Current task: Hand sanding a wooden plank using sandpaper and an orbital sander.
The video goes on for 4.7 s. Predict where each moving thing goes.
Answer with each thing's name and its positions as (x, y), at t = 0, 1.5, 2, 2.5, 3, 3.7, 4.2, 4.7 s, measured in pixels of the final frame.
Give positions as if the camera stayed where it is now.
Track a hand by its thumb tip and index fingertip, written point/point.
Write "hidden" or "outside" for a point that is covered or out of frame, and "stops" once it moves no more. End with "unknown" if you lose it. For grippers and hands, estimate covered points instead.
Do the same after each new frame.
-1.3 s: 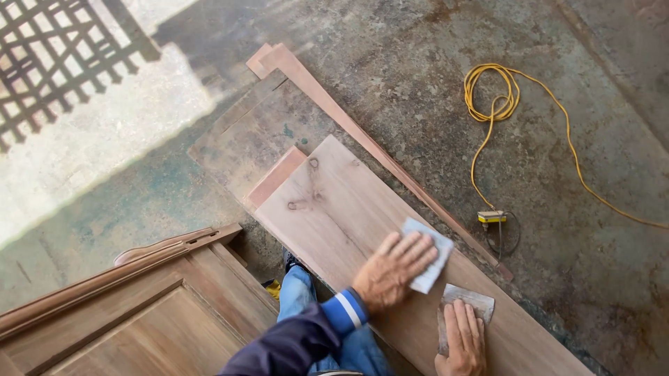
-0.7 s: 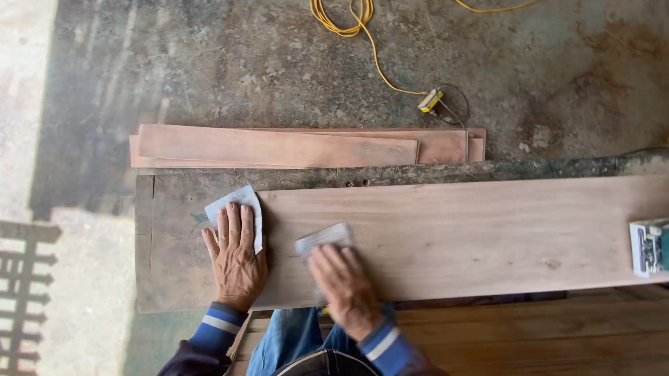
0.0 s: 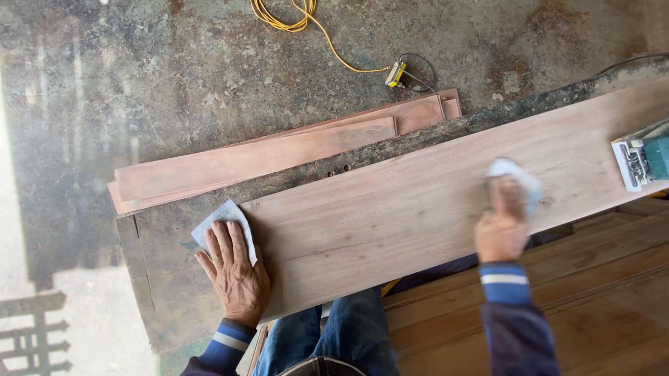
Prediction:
pale blue-grey sandpaper sheet: (226, 234) (286, 254) (504, 237) (524, 240) (520, 237) (259, 255) (271, 254) (262, 260)
folded grey sandpaper with bright blue corner: (514, 188) (458, 246) (592, 203) (593, 204) (587, 200) (454, 185) (345, 199) (295, 213)
left hand: (256, 257)/(230, 225) (288, 279)/(303, 239) (477, 260)/(514, 239) (493, 260)/(530, 240) (503, 261)/(531, 238) (284, 270)/(268, 240) (288, 281)/(279, 239) (286, 281)/(275, 241)
right hand: (478, 214)/(479, 183) (449, 260)/(445, 245) (568, 221)/(578, 195) (568, 225)/(579, 194) (564, 223)/(572, 193) (441, 212)/(433, 197) (358, 220)/(339, 203) (301, 221)/(292, 207)

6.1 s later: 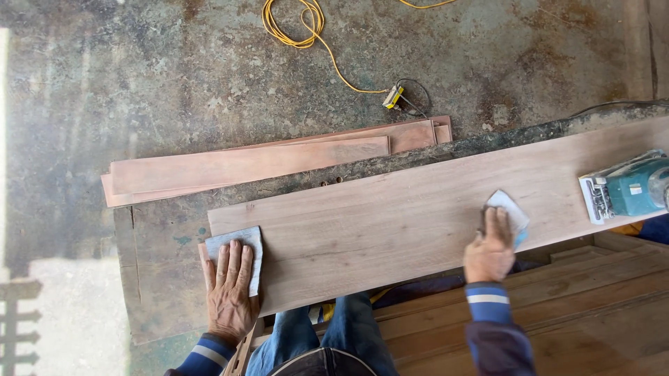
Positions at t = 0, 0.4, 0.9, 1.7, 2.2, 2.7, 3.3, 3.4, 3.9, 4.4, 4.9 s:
pale blue-grey sandpaper sheet: (235, 258) (233, 258) (232, 259) (288, 299) (223, 239) (243, 229) (402, 181) (340, 187) (407, 175) (310, 204) (187, 271)
folded grey sandpaper with bright blue corner: (504, 219) (437, 210) (368, 206) (364, 207) (465, 193) (512, 196) (525, 192) (527, 192) (548, 193) (549, 192) (541, 187)
left hand: (256, 288)/(245, 247) (252, 289)/(244, 247) (250, 288)/(242, 248) (293, 325)/(291, 287) (262, 258)/(237, 223) (278, 250)/(263, 213) (401, 205)/(411, 169) (363, 204)/(357, 172) (399, 196)/(407, 166) (320, 235)/(314, 194) (233, 280)/(204, 254)
right hand: (462, 233)/(469, 209) (426, 234)/(420, 210) (367, 230)/(357, 211) (359, 232)/(332, 212) (448, 217)/(440, 193) (494, 221)/(497, 193) (509, 215)/(514, 187) (511, 215)/(516, 188) (536, 215)/(539, 197) (539, 215)/(539, 193) (533, 211)/(536, 196)

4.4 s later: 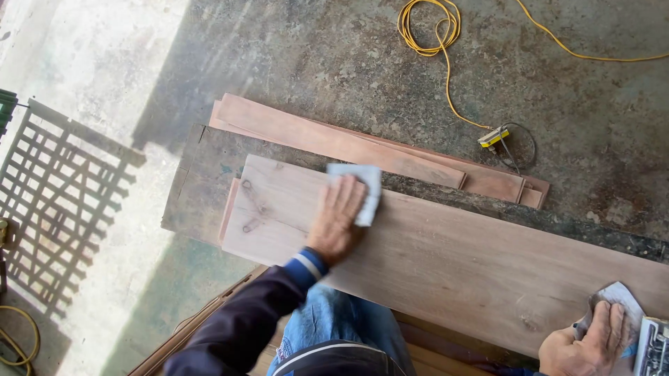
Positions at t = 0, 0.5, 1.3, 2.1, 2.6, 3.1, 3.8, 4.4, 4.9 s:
pale blue-grey sandpaper sheet: (353, 192) (233, 193) (256, 202) (254, 197) (254, 198) (255, 196) (253, 197) (160, 211) (157, 203)
folded grey sandpaper with bright blue corner: (614, 313) (609, 305) (449, 246) (403, 240) (438, 261) (424, 245) (502, 265) (489, 254) (457, 274)
left hand: (348, 224)/(361, 185) (262, 221)/(251, 188) (256, 226)/(268, 189) (255, 218)/(264, 185) (257, 220)/(264, 186) (256, 219)/(265, 184) (256, 219)/(261, 184) (171, 221)/(158, 194) (165, 215)/(158, 187)
right hand: (587, 331)/(600, 309) (584, 325)/(598, 312) (417, 260)/(435, 237) (385, 263)/(389, 237) (409, 276)/(414, 250) (403, 262)/(407, 234) (458, 252)/(477, 233) (445, 243)/(463, 225) (425, 270)/(436, 251)

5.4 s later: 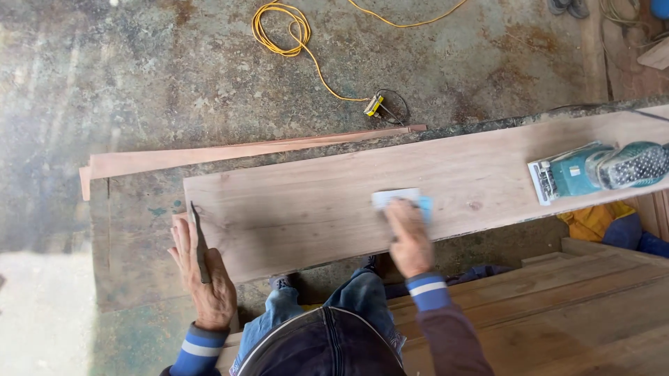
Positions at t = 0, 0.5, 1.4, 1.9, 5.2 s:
pale blue-grey sandpaper sheet: (199, 242) (302, 228) (213, 248) (209, 245) (268, 237)
folded grey sandpaper with bright blue corner: (401, 207) (427, 224) (388, 245) (414, 236) (496, 196)
left hand: (211, 252)/(193, 221) (317, 248)/(298, 214) (236, 249)/(203, 230) (237, 254)/(202, 230) (296, 241)/(259, 221)
right hand: (406, 232)/(390, 209) (427, 243)/(414, 231) (386, 261)/(371, 249) (416, 249)/(399, 241) (503, 223)/(489, 205)

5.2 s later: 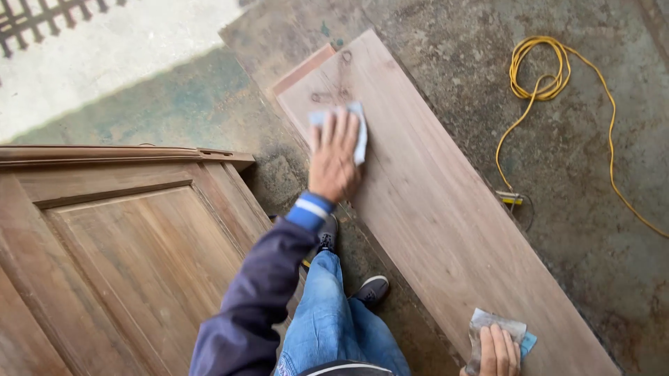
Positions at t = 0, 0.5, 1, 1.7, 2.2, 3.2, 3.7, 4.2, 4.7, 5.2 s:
pale blue-grey sandpaper sheet: (339, 132) (446, 274) (293, 90) (402, 108) (405, 111) (429, 111) (418, 110) (413, 110) (415, 110) (420, 112)
folded grey sandpaper with bright blue corner: (499, 336) (509, 335) (508, 342) (531, 368) outside (405, 217) (466, 300) (494, 331) (489, 328) (478, 318)
left hand: (347, 158)/(349, 115) (444, 293)/(456, 251) (319, 114)/(309, 78) (384, 135)/(420, 120) (384, 136)/(424, 128) (395, 130)/(436, 131) (386, 128)/(427, 129) (382, 128)/(423, 129) (386, 127)/(425, 130) (392, 129)/(430, 132)
right hand: (474, 356)/(485, 332) (490, 344)/(496, 325) (487, 352)/(497, 334) (500, 352)/(526, 356) (485, 350)/(502, 364) (382, 203)/(421, 211) (443, 279)/(472, 297) (471, 299)/(492, 311) (467, 312)/(487, 313) (457, 292)/(467, 300)

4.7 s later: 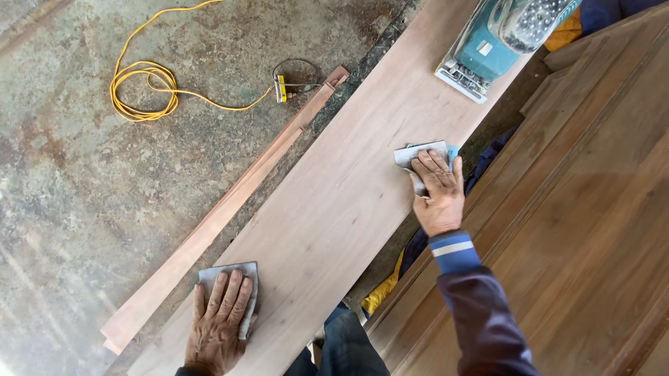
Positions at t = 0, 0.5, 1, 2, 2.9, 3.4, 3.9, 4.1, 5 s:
pale blue-grey sandpaper sheet: (229, 296) (230, 294) (228, 298) (237, 299) (341, 268) (202, 345) (210, 341) (218, 341) outside
folded grey sandpaper with bright blue corner: (424, 164) (418, 179) (420, 173) (426, 177) (404, 211) (426, 162) (423, 161) (347, 258) (334, 256)
left hand: (253, 316)/(247, 279) (254, 313)/(248, 277) (251, 316)/(246, 280) (257, 317)/(253, 280) (333, 295)/(353, 265) (220, 343)/(225, 331) (227, 358)/(224, 332) (235, 357)/(231, 327) outside
right hand: (415, 184)/(411, 168) (400, 204)/(404, 188) (402, 198)/(401, 180) (415, 190)/(420, 174) (400, 239)/(402, 213) (387, 222)/(387, 197) (413, 179)/(409, 167) (344, 277)/(356, 250) (327, 281)/(321, 256)

